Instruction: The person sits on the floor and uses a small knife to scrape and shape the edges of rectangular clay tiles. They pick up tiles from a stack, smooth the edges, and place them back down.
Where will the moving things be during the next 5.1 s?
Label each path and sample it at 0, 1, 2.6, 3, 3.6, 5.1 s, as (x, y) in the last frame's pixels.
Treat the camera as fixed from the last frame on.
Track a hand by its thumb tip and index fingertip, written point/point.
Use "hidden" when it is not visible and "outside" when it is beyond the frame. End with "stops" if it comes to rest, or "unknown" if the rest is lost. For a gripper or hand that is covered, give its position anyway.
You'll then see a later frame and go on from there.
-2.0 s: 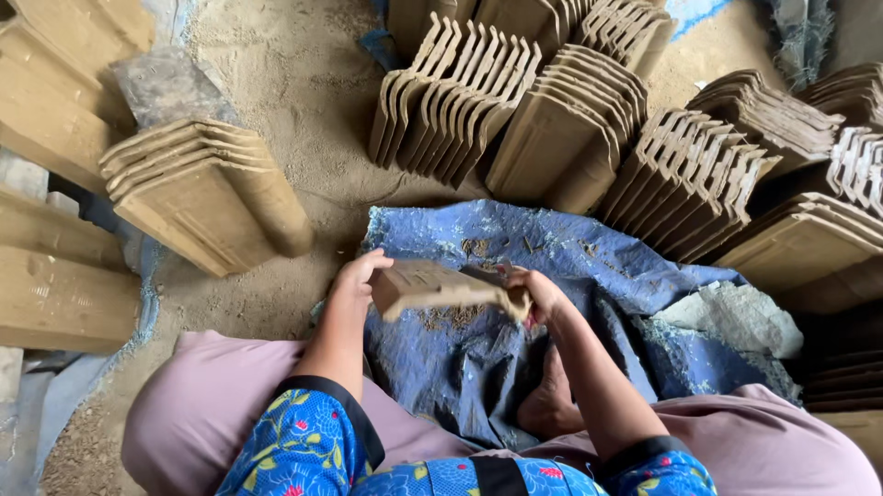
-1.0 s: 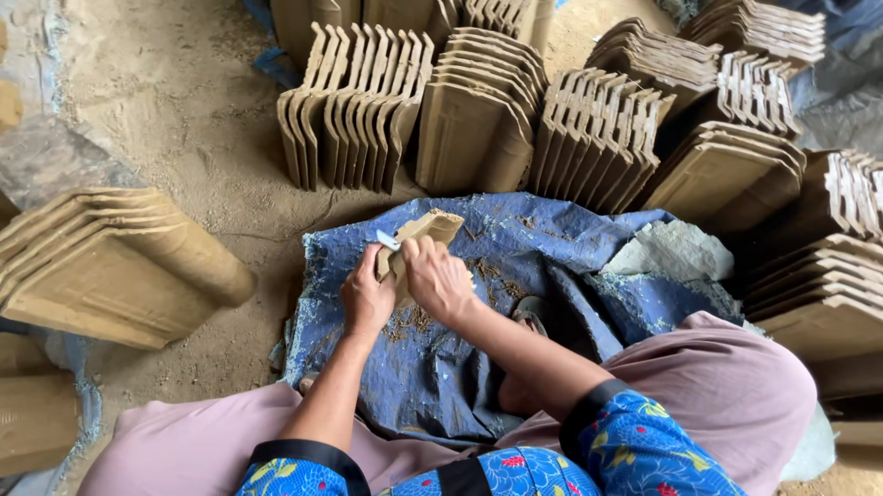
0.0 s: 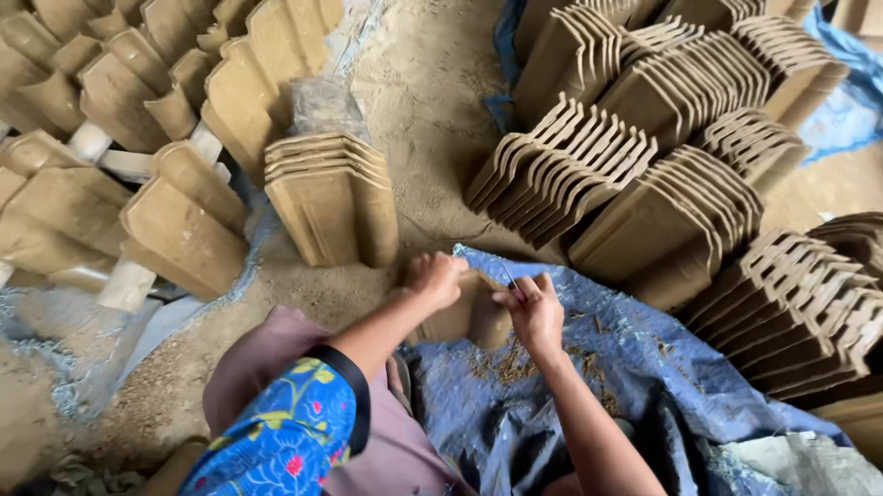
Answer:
brown clay roof tile: (459, 310) (325, 211) (330, 217) stops
small knife: (515, 287) (575, 311) hidden (581, 343) (578, 261) (507, 148)
brown clay roof tile: (502, 152) (502, 152) (502, 152) (502, 152) (502, 152) (467, 151)
frayed blue tarp: (579, 379) (579, 379) (546, 376) (550, 388) (586, 362) (571, 388)
left hand: (451, 283)/(462, 277) (350, 179)/(356, 167) unknown
right hand: (494, 296)/(513, 294) (567, 321)/(576, 317) (568, 277)/(571, 280) (555, 317)/(561, 317) (576, 259)/(581, 264) (506, 153)/(510, 153)

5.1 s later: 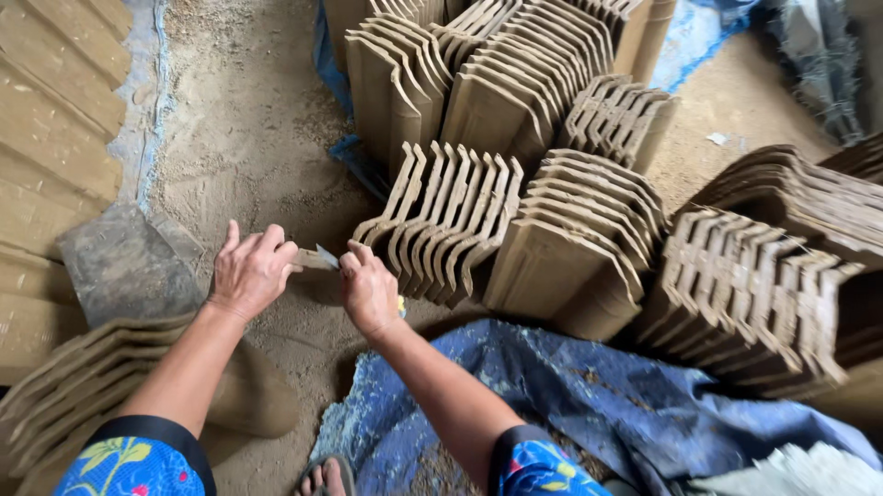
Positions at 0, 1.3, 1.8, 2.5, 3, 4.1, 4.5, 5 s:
small knife: (339, 266) (699, 383) (640, 458) (701, 413) (724, 418) (665, 460) (638, 467) (610, 464)
brown clay roof tile: (304, 269) (615, 442) (639, 444) (655, 453) (660, 451) (648, 452) (644, 450) (639, 438)
left hand: (290, 268)/(283, 260) (602, 470)/(605, 417) (635, 480)/(642, 432) (645, 493)/(656, 445) outside/(655, 445) (644, 494)/(642, 446) (635, 484)/(635, 442) (620, 461)/(619, 426)
right hand: (340, 273)/(346, 270) (684, 391)/(707, 369) (647, 477)/(652, 477) (707, 442)/(704, 436) (713, 415)/(712, 420) (663, 457)/(653, 495) (637, 466)/outside (601, 461)/outside

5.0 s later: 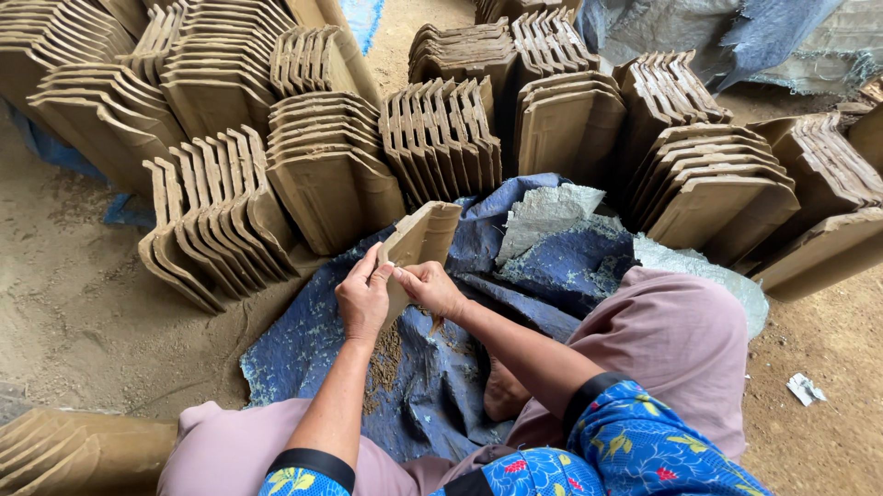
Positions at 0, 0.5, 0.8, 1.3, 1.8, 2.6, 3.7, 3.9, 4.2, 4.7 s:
small knife: (399, 273) (439, 211) (414, 224) (382, 249) (408, 233) (486, 205) (436, 267) (442, 254) (455, 260) (452, 265)
brown clay roof tile: (417, 251) (416, 252) (409, 250) (415, 249) (421, 252) (437, 254) (421, 278) (425, 277) (428, 273) (433, 273)
left hand: (389, 261)/(379, 242) (397, 256)/(388, 237) (390, 254)/(381, 236) (378, 253)/(369, 237) (399, 255)/(387, 236) (425, 272)/(412, 254) (425, 261)/(415, 256) (430, 260)/(417, 262) (441, 273)/(425, 272) (445, 274)/(427, 275)
right hand: (392, 274)/(410, 297) (436, 211)/(430, 232) (416, 219)/(407, 247) (384, 245)/(390, 275) (424, 251)/(420, 246) (494, 215)/(494, 221) (453, 281)/(447, 278) (455, 272)/(450, 272) (463, 275)/(462, 277) (470, 279)/(465, 278)

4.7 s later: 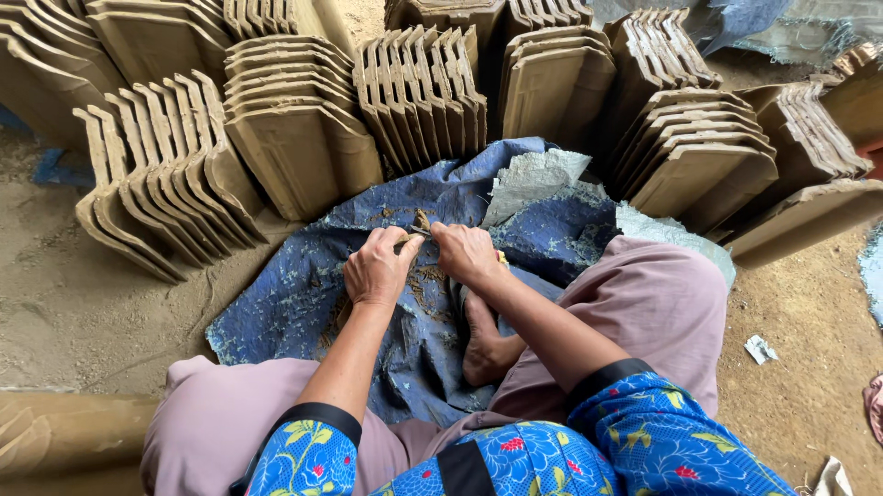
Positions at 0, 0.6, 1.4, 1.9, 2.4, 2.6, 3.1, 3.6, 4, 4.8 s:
small knife: (430, 231) (436, 226) (436, 226) (430, 223) (431, 240) (429, 231) (432, 220) (432, 248) (434, 255) (428, 230)
brown clay roof tile: (411, 240) (420, 250) (419, 250) (416, 244) (413, 247) (414, 244) (413, 249) (418, 248) (422, 249) (419, 257)
left hand: (423, 241)/(404, 242) (430, 253)/(412, 253) (427, 257)/(411, 253) (420, 255)/(406, 247) (421, 251)/(401, 251) (419, 248)/(399, 250) (415, 252)/(400, 255) (419, 250)/(404, 255) (421, 252)/(407, 257) (424, 256)/(411, 260)
right hand: (449, 246)/(443, 245) (447, 233)/(444, 235) (451, 233)/(445, 232) (431, 235)/(431, 233) (443, 247)/(442, 247) (442, 243)/(439, 243) (427, 232)/(437, 230) (427, 247)/(433, 275) (416, 250)/(429, 277) (424, 232)/(423, 224)

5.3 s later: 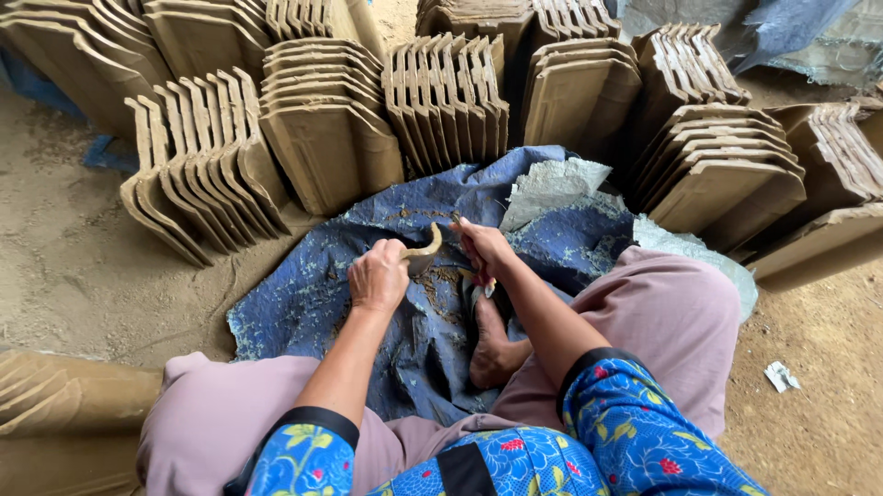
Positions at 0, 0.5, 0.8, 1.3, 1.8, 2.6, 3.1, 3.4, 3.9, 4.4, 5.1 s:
small knife: (466, 241) (412, 245) (391, 242) (410, 257) (444, 267) (424, 268) (448, 278) (438, 315) (437, 237) (367, 267) (428, 237)
brown clay roof tile: (421, 251) (360, 265) (354, 268) (357, 266) (365, 267) (359, 266) (371, 270) (345, 314) (361, 267) (385, 271) (372, 281)
left hand: (408, 260)/(401, 256) (324, 255)/(344, 254) (361, 260)/(327, 254) (342, 265)/(308, 257) (339, 272)/(308, 258) (337, 269)/(306, 255) (359, 270)/(330, 251) (277, 290)/(273, 296) (333, 290)/(331, 267) (338, 317)/(349, 298) (328, 315)/(336, 295)
right hand: (461, 219)/(454, 229) (411, 250)/(414, 257) (397, 252)/(399, 256) (416, 262)/(415, 264) (449, 270)/(452, 278) (432, 270)/(432, 279) (444, 271)/(455, 285) (428, 305)/(434, 303) (431, 242)/(435, 249) (386, 278)/(382, 276) (443, 246)/(439, 244)

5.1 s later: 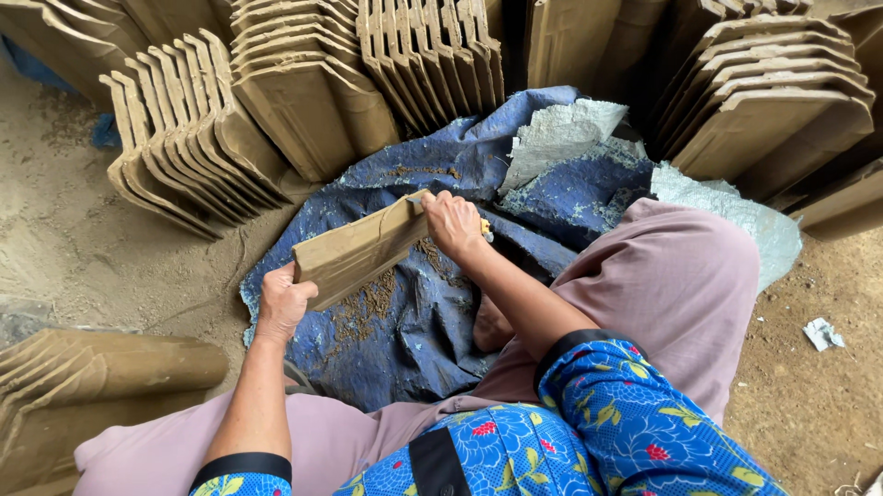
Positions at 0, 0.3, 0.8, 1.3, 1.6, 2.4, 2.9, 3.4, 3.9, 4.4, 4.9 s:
small knife: (421, 203) (437, 196) (418, 205) (381, 227) (359, 241) (400, 206) (388, 191) (354, 228) (423, 206) (420, 212) (441, 222)
brown clay roof tile: (360, 254) (365, 249) (362, 253) (365, 251) (366, 250) (357, 258) (347, 253) (349, 251) (344, 257) stops
left hand: (317, 291)/(324, 270) (319, 290)/(326, 271) (328, 293)/(334, 266) (333, 294)/(337, 266) (336, 295)/(341, 270) (326, 294)/(330, 270) (317, 290)/(316, 264) (315, 290)/(314, 265) (282, 262)/(283, 268) (266, 261)/(271, 274) (265, 253)/(263, 269)
right hand: (437, 211)/(433, 210) (448, 203)/(445, 205) (420, 205)/(414, 220) (384, 220)/(377, 240) (357, 240)/(358, 263) (413, 211)/(416, 208) (394, 210)/(392, 193) (374, 247)/(353, 217) (421, 206)/(424, 214) (429, 223)/(429, 226) (446, 231)/(446, 239)

